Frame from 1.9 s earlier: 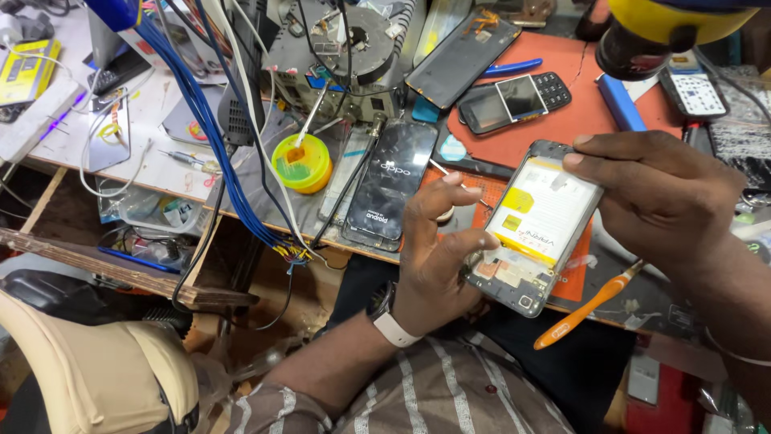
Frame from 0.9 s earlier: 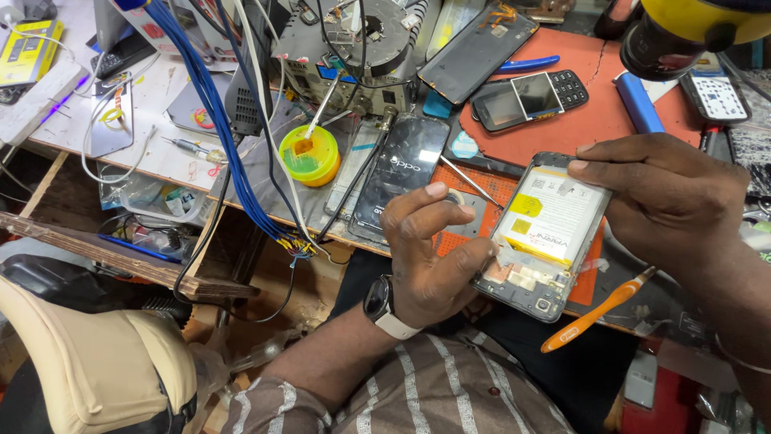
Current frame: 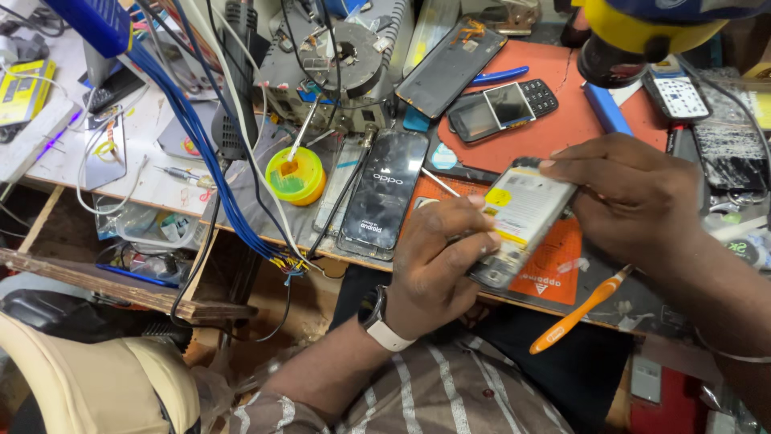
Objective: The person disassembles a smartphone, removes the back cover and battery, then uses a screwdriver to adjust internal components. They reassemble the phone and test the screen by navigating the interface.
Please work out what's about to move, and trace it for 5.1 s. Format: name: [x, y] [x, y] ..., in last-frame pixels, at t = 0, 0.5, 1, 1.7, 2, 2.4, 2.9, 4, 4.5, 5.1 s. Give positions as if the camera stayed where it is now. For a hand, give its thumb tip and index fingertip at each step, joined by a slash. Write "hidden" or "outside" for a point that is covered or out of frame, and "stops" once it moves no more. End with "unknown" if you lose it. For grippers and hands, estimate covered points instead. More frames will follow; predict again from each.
Vivo smartphone with exposed battery: [522, 222] [499, 206] [497, 211] [507, 212] [508, 203] [503, 199] [500, 193] [497, 190] [506, 189] [512, 188]
blue electric screwdriver: [608, 115] [608, 115] [608, 115] [608, 115] [608, 115] [608, 115] [608, 115] [608, 115] [608, 115] [628, 138]
left hand: [476, 257]/[482, 237] [477, 218]/[465, 201] [489, 224]/[478, 205] [498, 226]/[485, 204] [497, 217]/[483, 199] [492, 214]/[478, 197] [489, 209]/[475, 191] [488, 205]/[473, 189] [479, 205]/[466, 189] [487, 204]/[475, 190]
right hand: [576, 184]/[551, 168] [516, 220]/[528, 191] [527, 219]/[528, 202] [540, 219]/[536, 202] [535, 208]/[536, 195] [532, 205]/[538, 192] [525, 204]/[532, 190] [524, 196]/[525, 183] [686, 187]/[684, 168] [634, 179]/[644, 170]

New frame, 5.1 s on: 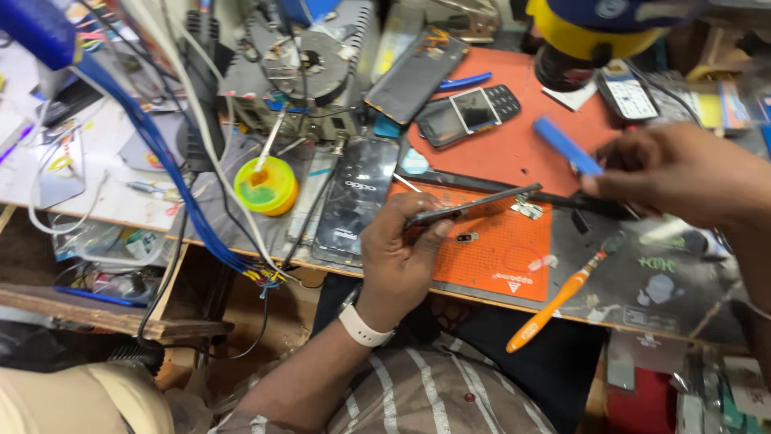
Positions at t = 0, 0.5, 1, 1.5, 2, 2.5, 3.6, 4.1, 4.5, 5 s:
blue electric screwdriver: [576, 157] [636, 184] [590, 204] [590, 195] [592, 194] [597, 191] [602, 187] [605, 185] stops
left hand: [448, 222]/[436, 209] [458, 226]/[435, 209] [463, 230]/[446, 212] [464, 229]/[444, 217] [467, 230]/[446, 220] [468, 231]/[447, 218] [472, 228]/[452, 216] stops
right hand: [590, 191]/[599, 182] [555, 204]/[557, 177] [510, 222]/[513, 198] [509, 217]/[511, 193] [511, 220]/[514, 199] [515, 219]/[515, 198] [519, 217]/[517, 196] stops

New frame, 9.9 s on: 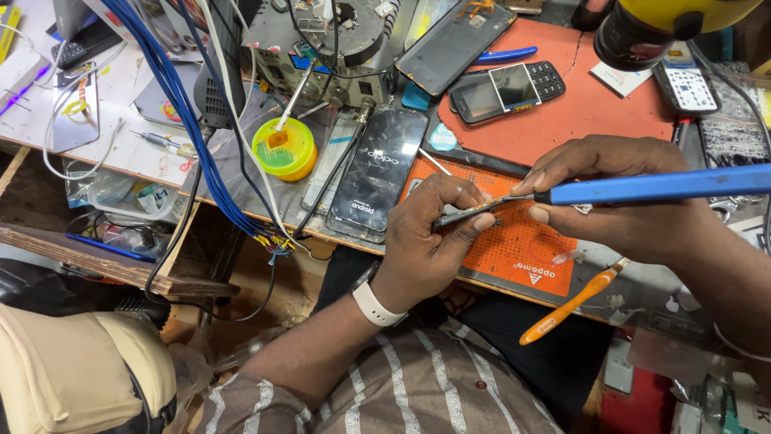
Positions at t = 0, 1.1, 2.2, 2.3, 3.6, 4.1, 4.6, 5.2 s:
Vivo smartphone with exposed battery: [488, 207] [495, 190] [492, 206] [494, 208] [494, 219] [504, 242] stops
blue electric screwdriver: [651, 188] [590, 116] stops
left hand: [493, 221]/[471, 208] [462, 189]/[454, 182] [473, 206]/[465, 152] [481, 206]/[476, 155] [478, 233]/[473, 165] [483, 257]/[492, 191] [485, 251]/[491, 179] [487, 257]/[489, 184]
right hand: [542, 215]/[544, 190] [622, 132]/[655, 113] [513, 281]/[494, 201] [496, 296]/[494, 196] [525, 243]/[535, 162] [526, 211]/[514, 212] [523, 221]/[536, 192] [515, 220]/[527, 211]

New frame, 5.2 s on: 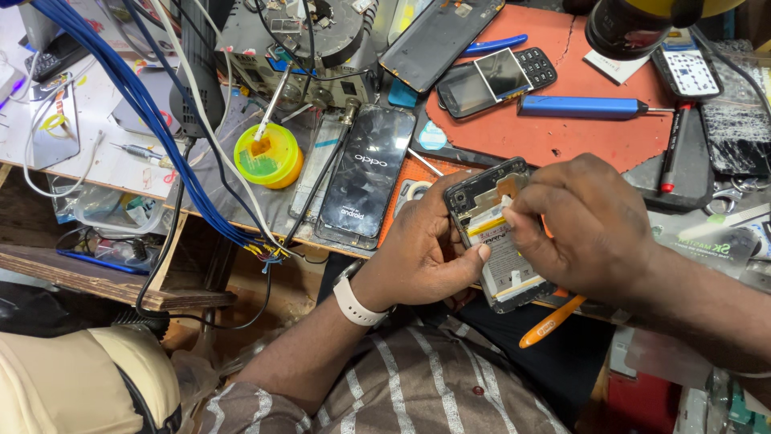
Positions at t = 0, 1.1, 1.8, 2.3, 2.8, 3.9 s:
Vivo smartphone with exposed battery: [501, 235] [495, 240] [486, 250] [500, 254] [506, 264] [497, 209]
left hand: [484, 254]/[483, 178] [480, 252]/[481, 179] [475, 238]/[476, 187] [489, 247]/[482, 188] [499, 258]/[496, 195] [495, 245]/[499, 197]
right hand: [510, 214]/[522, 205] [511, 240]/[506, 222] [504, 265]/[511, 225] [514, 238]/[499, 225] [524, 248]/[503, 234] [513, 216]/[516, 170]

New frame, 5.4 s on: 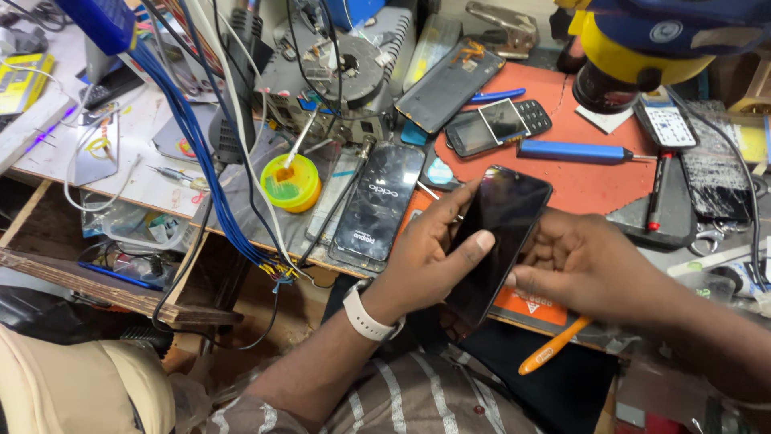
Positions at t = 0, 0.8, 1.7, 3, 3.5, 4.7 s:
Vivo smartphone with exposed battery: [492, 247] [496, 248] [495, 250] [494, 251] [494, 251] [503, 186]
left hand: [485, 238]/[487, 179] [498, 283]/[499, 181] [500, 287]/[500, 180] [498, 288]/[500, 180] [498, 289]/[500, 179] [484, 247]/[491, 205]
right hand: [514, 280]/[497, 253] [522, 259]/[518, 253] [520, 261]/[516, 255] [521, 260]/[518, 255] [521, 260]/[517, 256] [527, 225]/[511, 186]

